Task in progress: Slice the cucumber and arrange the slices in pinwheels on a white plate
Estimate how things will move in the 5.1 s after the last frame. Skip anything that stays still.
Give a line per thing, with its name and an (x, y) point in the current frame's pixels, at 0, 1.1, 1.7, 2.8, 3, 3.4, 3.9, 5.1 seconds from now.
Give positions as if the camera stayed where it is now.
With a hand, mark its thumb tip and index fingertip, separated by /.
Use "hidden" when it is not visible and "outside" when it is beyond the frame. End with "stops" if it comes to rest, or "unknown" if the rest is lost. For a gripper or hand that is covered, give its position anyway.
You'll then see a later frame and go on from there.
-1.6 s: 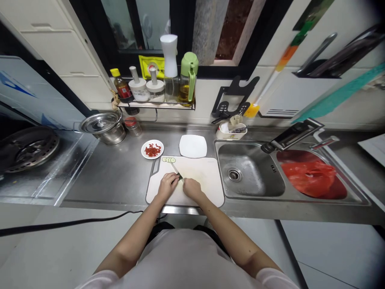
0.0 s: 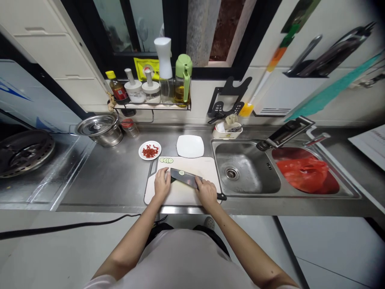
kitchen knife with black handle: (192, 181) (199, 183) (202, 178) (200, 178) (202, 178) (198, 175) (194, 176) (184, 180)
thin cucumber slice: (181, 173) (185, 174) (173, 160) stops
left hand: (169, 173)/(170, 168) (183, 173)/(184, 173) (171, 161)/(173, 158) (172, 160)/(172, 160) (171, 163)/(171, 162) (168, 176)/(170, 174) (171, 176)/(173, 174) (173, 177)/(176, 175)
right hand: (197, 188)/(196, 177) (202, 189)/(201, 178) (208, 184)/(208, 177) (206, 183)/(205, 178) (207, 183)/(206, 178) (203, 179)/(204, 177) (197, 181)/(197, 181) (189, 185)/(189, 185)

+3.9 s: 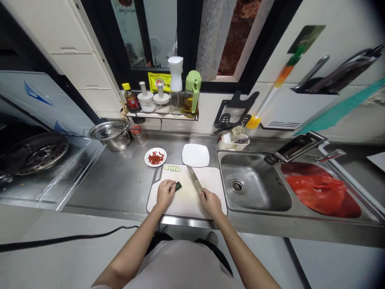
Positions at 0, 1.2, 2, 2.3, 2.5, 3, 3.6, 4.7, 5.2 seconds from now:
kitchen knife with black handle: (199, 186) (187, 189) (186, 190) (186, 190) (188, 192) (190, 195) (187, 192) (188, 193) (185, 191)
right hand: (201, 192)/(201, 192) (193, 195)/(192, 196) (191, 196)/(191, 197) (191, 197)/(191, 198) (193, 200)/(192, 200) (197, 203)/(195, 203) (194, 199)/(192, 199) (193, 200)/(192, 200) (191, 197)/(189, 197)

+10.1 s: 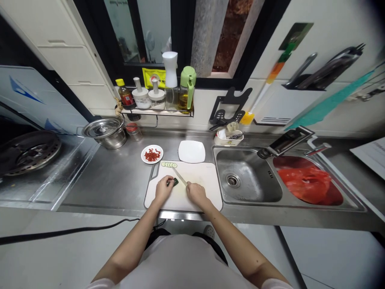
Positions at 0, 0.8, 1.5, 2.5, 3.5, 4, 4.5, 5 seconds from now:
kitchen knife with black handle: (183, 181) (191, 185) (196, 187) (201, 186) (199, 185) (194, 184) (189, 187) (184, 185)
thin cucumber slice: hidden (179, 179) (178, 173) (178, 165) stops
left hand: (173, 180)/(174, 179) (176, 176)/(176, 173) (177, 173)/(176, 174) (176, 164)/(176, 165) (166, 173)/(167, 171) (171, 180)/(173, 179) (166, 177)/(168, 177) (175, 182)/(177, 180)
right hand: (189, 186)/(188, 186) (197, 189)/(193, 181) (203, 191)/(198, 184) (208, 191)/(206, 185) (206, 191)/(204, 188) (201, 191)/(199, 189) (192, 190)/(192, 191) (187, 189)/(188, 190)

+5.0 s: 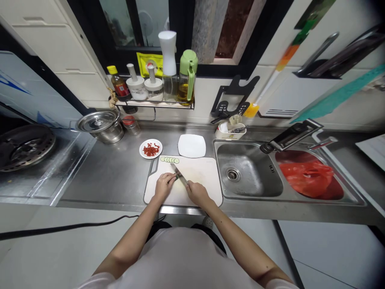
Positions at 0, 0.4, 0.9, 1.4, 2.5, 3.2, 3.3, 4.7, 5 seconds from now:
right hand: (187, 185)/(188, 186) (187, 185)/(187, 186) (190, 190)/(190, 190) (194, 194)/(192, 194) (189, 189)/(188, 189) (186, 185)/(185, 186) (186, 185)/(184, 186) (185, 184)/(183, 184) (188, 188)/(186, 189)

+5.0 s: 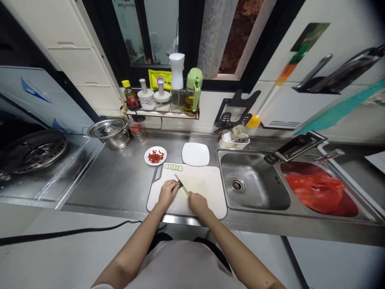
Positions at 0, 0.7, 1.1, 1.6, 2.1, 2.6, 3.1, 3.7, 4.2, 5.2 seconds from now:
kitchen knife with black handle: (186, 191) (183, 185) (187, 188) (188, 191) (193, 189) (197, 189) (202, 191) (206, 192) (205, 191) (197, 188)
thin cucumber slice: hidden hidden hidden hidden (183, 181) (184, 182) (185, 173) (183, 168) stops
right hand: (191, 197)/(190, 197) (188, 191)/(187, 191) (192, 194)/(191, 195) (195, 197)/(194, 198) (200, 193)/(197, 187) (203, 192)/(199, 184) (209, 196)/(205, 187) (213, 198)/(210, 189) (211, 197)/(210, 189) (201, 192)/(200, 194)

